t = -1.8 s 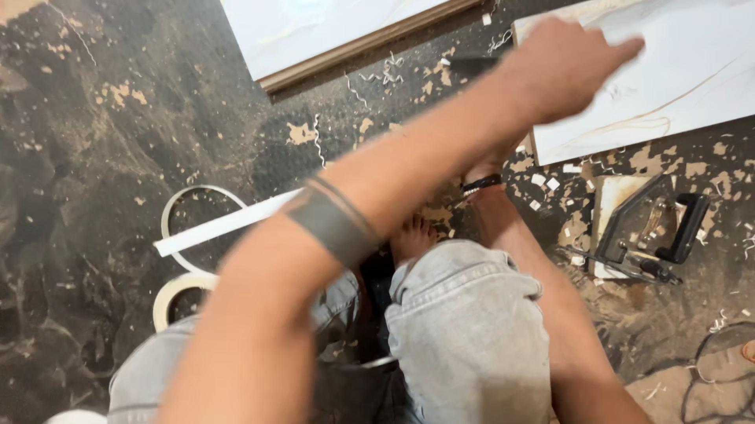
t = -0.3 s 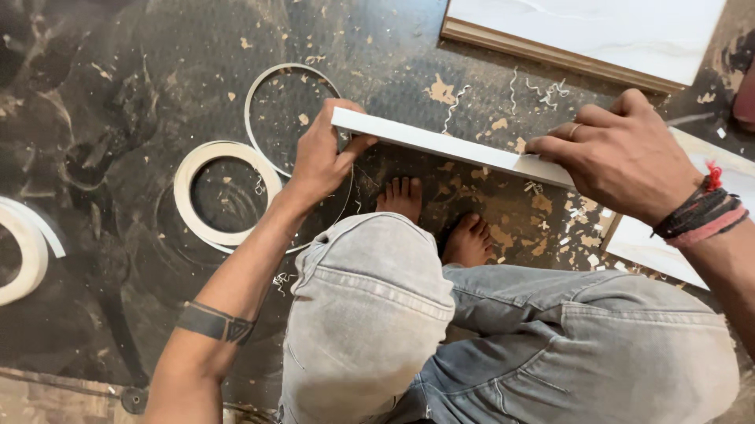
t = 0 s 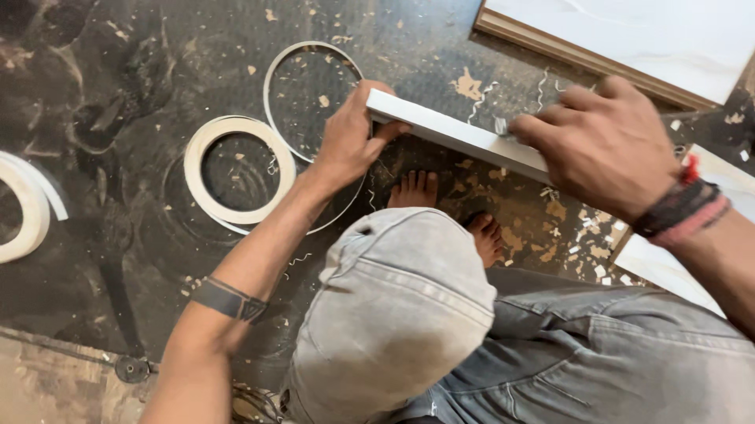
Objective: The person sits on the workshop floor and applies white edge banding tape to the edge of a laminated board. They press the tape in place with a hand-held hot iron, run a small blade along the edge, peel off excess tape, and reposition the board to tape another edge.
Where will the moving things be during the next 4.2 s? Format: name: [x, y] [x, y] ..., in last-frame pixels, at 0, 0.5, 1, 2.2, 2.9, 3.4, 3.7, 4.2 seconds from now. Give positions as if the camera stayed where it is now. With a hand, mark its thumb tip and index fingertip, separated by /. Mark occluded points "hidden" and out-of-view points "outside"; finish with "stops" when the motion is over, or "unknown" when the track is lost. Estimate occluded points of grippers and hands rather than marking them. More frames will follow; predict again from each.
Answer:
white marble-patterned board with banded edge: [519, 159] [518, 159] [523, 170] [633, 228] [701, 259] [721, 258] stops
roll of white edge banding tape with loose end: [239, 170] [239, 170] [239, 170] [239, 170] [239, 170] [239, 170] [239, 170] [240, 138]
left hand: [405, 124]/[388, 93] [407, 123]/[379, 64] [379, 124]/[376, 102] [409, 209]/[418, 177] [402, 202]/[404, 186] [394, 210]/[395, 199] [380, 201]/[386, 184] [351, 177]/[353, 156]
right hand: [535, 133]/[519, 120] [438, 40]/[440, 24] [629, 253]/[607, 251] [660, 288]/[645, 282] [708, 300]/[696, 306] [598, 250]/[619, 244] [449, 253]/[460, 230] [487, 366]/[499, 339]

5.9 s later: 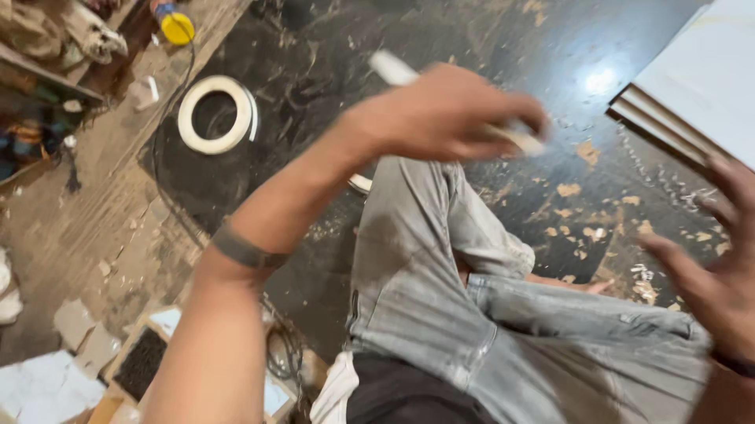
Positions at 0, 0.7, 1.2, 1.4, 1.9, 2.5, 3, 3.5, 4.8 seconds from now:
white marble-patterned board with raw edge: [705, 82] [705, 82] [705, 82] [705, 82] [705, 82] [705, 82] [705, 82] [705, 82] [664, 212]
roll of white edge banding tape with loose end: [363, 181] [337, 159] [320, 198] [309, 162] [317, 151] [322, 182] [292, 149] [331, 200] [394, 199]
left hand: [506, 148]/[534, 124] [359, 206]/[351, 196] [319, 197]/[326, 184] [324, 198]/[332, 187] [310, 197]/[323, 177] [301, 196]/[306, 176] [428, 160]/[429, 117] [331, 131]/[326, 125] [505, 257]/[502, 249]

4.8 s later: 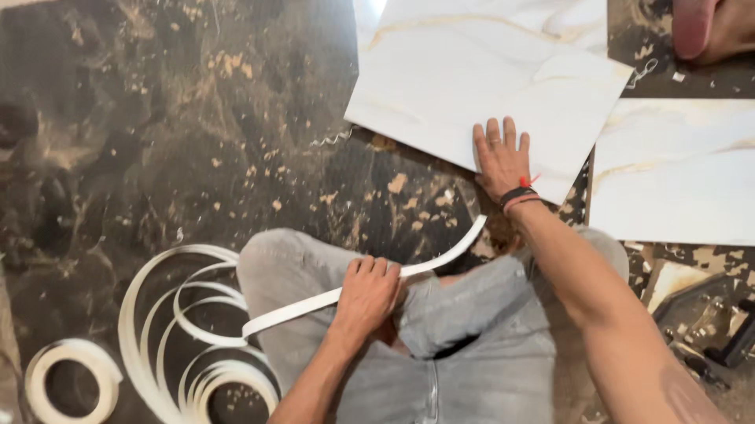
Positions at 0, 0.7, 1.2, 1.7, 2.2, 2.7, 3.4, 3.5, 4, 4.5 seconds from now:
white marble-patterned board with raw edge: [486, 100] [475, 278] [476, 282] [456, 279] [463, 275] [472, 271] [453, 270] [449, 271] [438, 276] [429, 272]
roll of white edge banding tape with loose end: [236, 400] outside outside outside outside [277, 420] outside outside outside outside
black-handled electric iron: [705, 330] [705, 330] [705, 330] [705, 330] [705, 330] [705, 330] [702, 339] [726, 346] outside [639, 276]
left hand: [400, 282]/[392, 276] [402, 349]/[404, 314] [414, 277]/[418, 249] [332, 276]/[331, 250] [497, 269]/[505, 239] [573, 242]/[585, 237] [557, 233]/[565, 229] [559, 233]/[565, 228] [564, 241]/[564, 235] [538, 237]/[532, 234]
right hand: [482, 173]/[478, 131] [514, 254]/[504, 233] [500, 271]/[496, 243] [611, 249]/[609, 225] [597, 234]/[598, 213] outside [736, 296]/[724, 297] outside/[744, 292] outside [639, 170]/[668, 173]

